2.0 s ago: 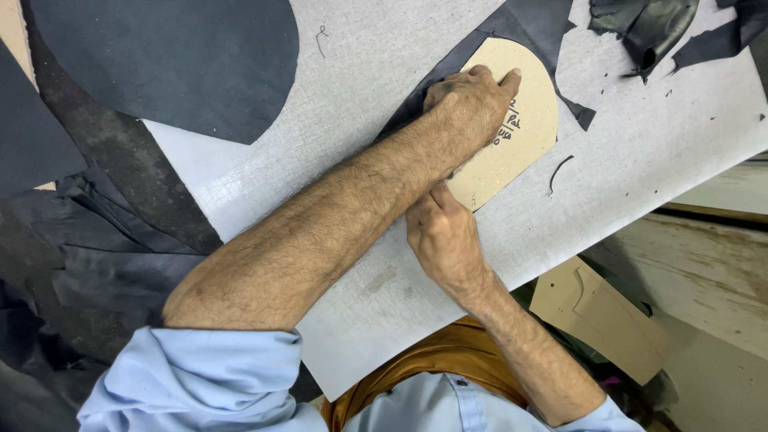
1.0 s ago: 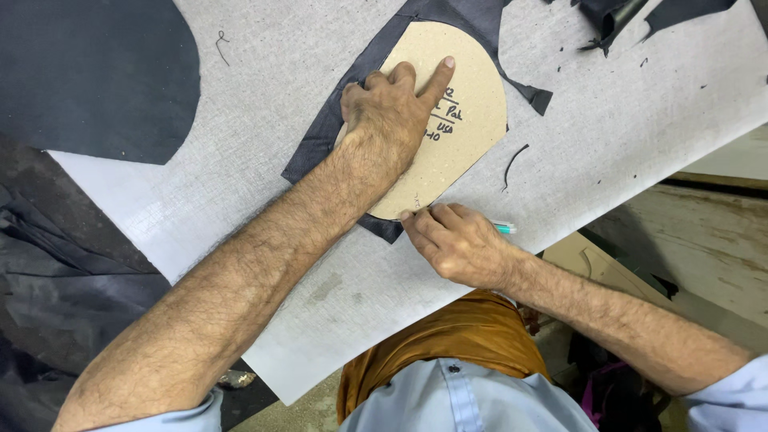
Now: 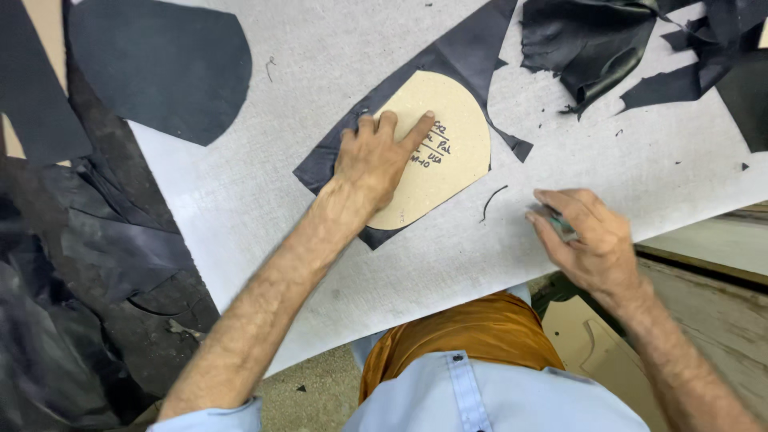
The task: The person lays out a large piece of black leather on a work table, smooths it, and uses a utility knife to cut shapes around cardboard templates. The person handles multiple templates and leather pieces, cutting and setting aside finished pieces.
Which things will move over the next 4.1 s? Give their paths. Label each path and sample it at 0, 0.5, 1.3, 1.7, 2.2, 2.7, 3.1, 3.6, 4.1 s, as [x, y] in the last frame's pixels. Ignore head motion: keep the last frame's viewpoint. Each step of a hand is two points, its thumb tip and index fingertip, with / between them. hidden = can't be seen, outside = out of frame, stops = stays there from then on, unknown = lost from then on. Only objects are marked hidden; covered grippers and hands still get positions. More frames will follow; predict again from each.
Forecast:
rounded cardboard template: [422, 152] [492, 214] [495, 230] [479, 247] [593, 178] [354, 220] [298, 254] [316, 252] [311, 248]
teal utility knife: [557, 223] [547, 229] [553, 232] [556, 233] [685, 246] [458, 154] [432, 127] [397, 90] [357, 49]
rounded black leather piece: hidden [403, 156] [403, 156] [417, 168] [321, 224] [269, 220] [214, 233] [217, 212] [82, 187]
rounded black leather piece: [162, 70] [162, 70] [162, 70] [162, 70] [162, 70] [162, 70] [162, 70] [162, 70] [257, 66]
black leather offcut strip: [468, 50] [468, 50] [448, 68] [438, 81] [438, 81] [402, 118] [410, 129] [462, 90] [462, 90]
left hand: [384, 170]/[429, 117] [456, 263]/[456, 215] [283, 129]/[273, 134] [388, 182]/[354, 152] [294, 244]/[283, 224] [305, 244]/[297, 229] [241, 277]/[245, 265] [244, 236]/[247, 247] [124, 165]/[146, 150]
right hand: [531, 220]/[539, 195] [513, 219]/[550, 180] [481, 241]/[515, 199] [510, 230]/[554, 196] [683, 188]/[681, 187] [421, 155]/[438, 121] [427, 109]/[439, 109] [288, 122]/[297, 82] [323, 51]/[323, 37]

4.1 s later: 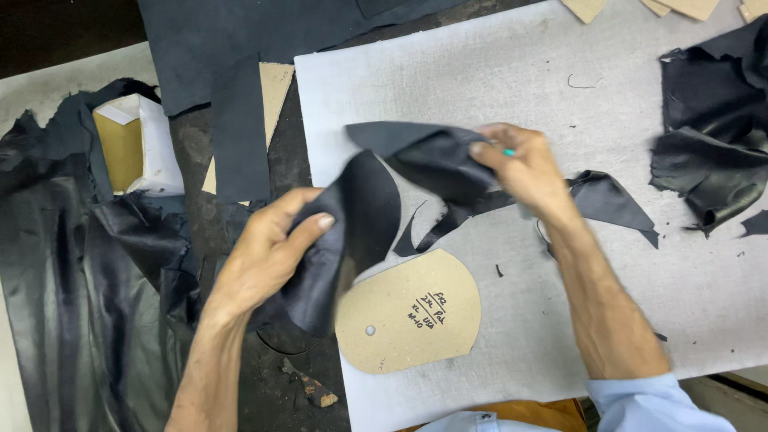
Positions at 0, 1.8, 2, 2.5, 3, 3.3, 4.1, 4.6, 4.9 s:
rounded cardboard template: [408, 312] [408, 312] [408, 312] [406, 314] [406, 345] [510, 390] outside stops
teal utility knife: [506, 152] [578, 307] [580, 311] [540, 294] outside outside outside hidden hidden
rounded black leather piece: [340, 240] hidden outside outside hidden hidden hidden hidden hidden
black leather offcut strip: [598, 196] [598, 196] [598, 196] [598, 196] [598, 196] [598, 196] [598, 196] [598, 196] [574, 186]
right hand: [478, 150]/[476, 139] [519, 271]/[527, 246] [516, 276]/[526, 248] [521, 275]/[530, 247] [535, 410]/[546, 378] outside outside [644, 431]/[652, 411] [631, 288]/[646, 267]

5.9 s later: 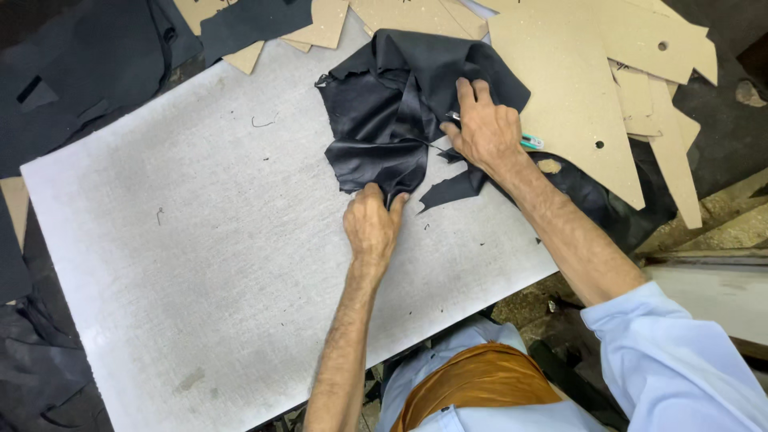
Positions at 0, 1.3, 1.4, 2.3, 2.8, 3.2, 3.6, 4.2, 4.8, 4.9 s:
teal utility knife: [523, 140] [410, 238] [410, 225] [450, 249] [467, 259] [505, 269] [445, 263] [439, 173] stops
large black leather sheet: [406, 108] [268, 272] [250, 264] [246, 230] [270, 252] [277, 254] [279, 251] [266, 254] [260, 255] [257, 256]
left hand: [404, 198]/[379, 201] [216, 364]/[232, 372] [164, 363]/[188, 360] [239, 386]/[210, 390] [304, 322]/[243, 311] [480, 271]/[440, 212] [281, 290]/[220, 279] [222, 361]/[217, 377] [217, 375]/[212, 379] [219, 376]/[216, 382]
right hand: [447, 126]/[462, 88] [377, 228]/[384, 220] [376, 190]/[390, 194] [402, 213]/[418, 209] [451, 253]/[463, 257] [486, 255]/[494, 248] [436, 253]/[439, 235] [300, 274]/[298, 223] [219, 315]/[204, 261] [232, 342]/[215, 287]

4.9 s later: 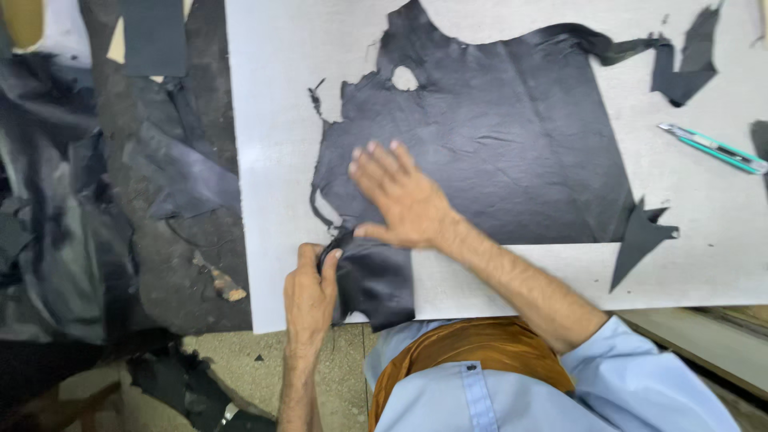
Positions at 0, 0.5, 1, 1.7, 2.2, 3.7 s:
large black leather sheet: [462, 150] [443, 157] [465, 147] stops
left hand: [335, 253]/[324, 257] [334, 258]/[300, 239] [456, 257]/[417, 202] [557, 214]/[522, 153] [545, 203]/[514, 152] [551, 200]/[520, 154]
right hand: [361, 226]/[362, 160] [544, 196]/[593, 143] [574, 244]/[623, 203] [613, 234]/[647, 197] [727, 56]/outside [678, 16]/outside

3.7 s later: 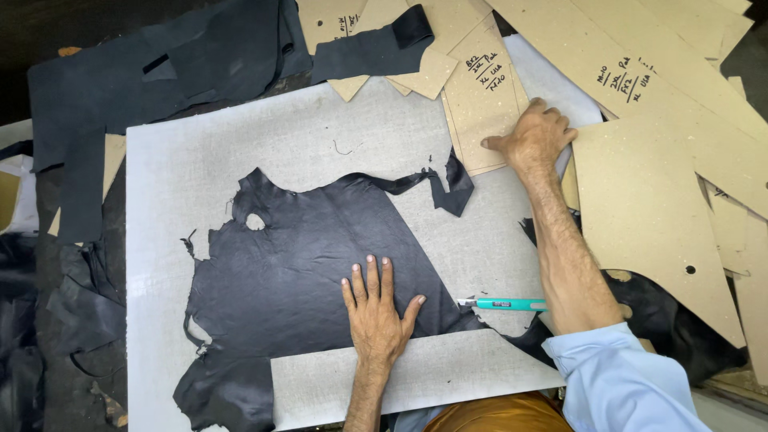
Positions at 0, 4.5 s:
left hand: [423, 298]/[386, 262] [373, 328]/[345, 293]

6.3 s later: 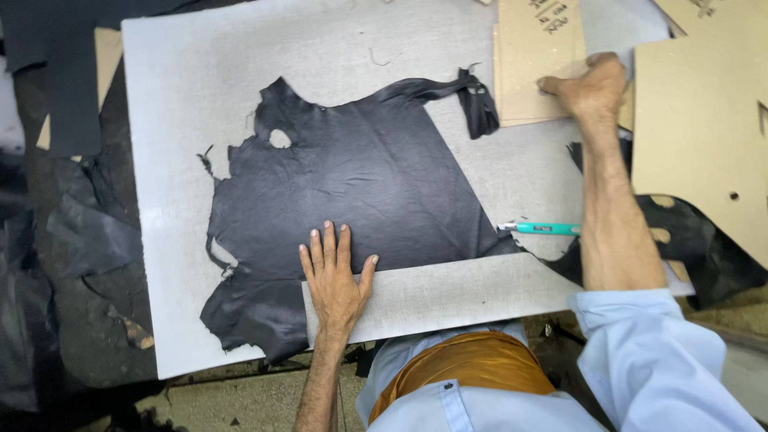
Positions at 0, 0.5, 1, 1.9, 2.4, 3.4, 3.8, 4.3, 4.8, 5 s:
long tapered cardboard template: [540, 50] [526, 40] [524, 46] [453, 195] [419, 284] [363, 238] [363, 241] [361, 241] [366, 239] [369, 240]
left hand: [375, 261]/[344, 230] [472, 174]/[469, 138] [483, 165]/[470, 119] [413, 317]/[411, 289] [325, 320]/[333, 307] [299, 300]/[273, 272] [304, 298]/[284, 277] [300, 297]/[282, 277] [297, 294]/[280, 275] [292, 295]/[276, 276]
right hand: [535, 79]/[591, 60] [540, 96]/[587, 84] [551, 86]/[550, 87] [477, 302]/[480, 277] [540, 271]/[547, 254] [469, 271]/[470, 255] [472, 272]/[472, 259] [472, 272]/[470, 260] [478, 271]/[475, 261] [478, 273]/[477, 259]

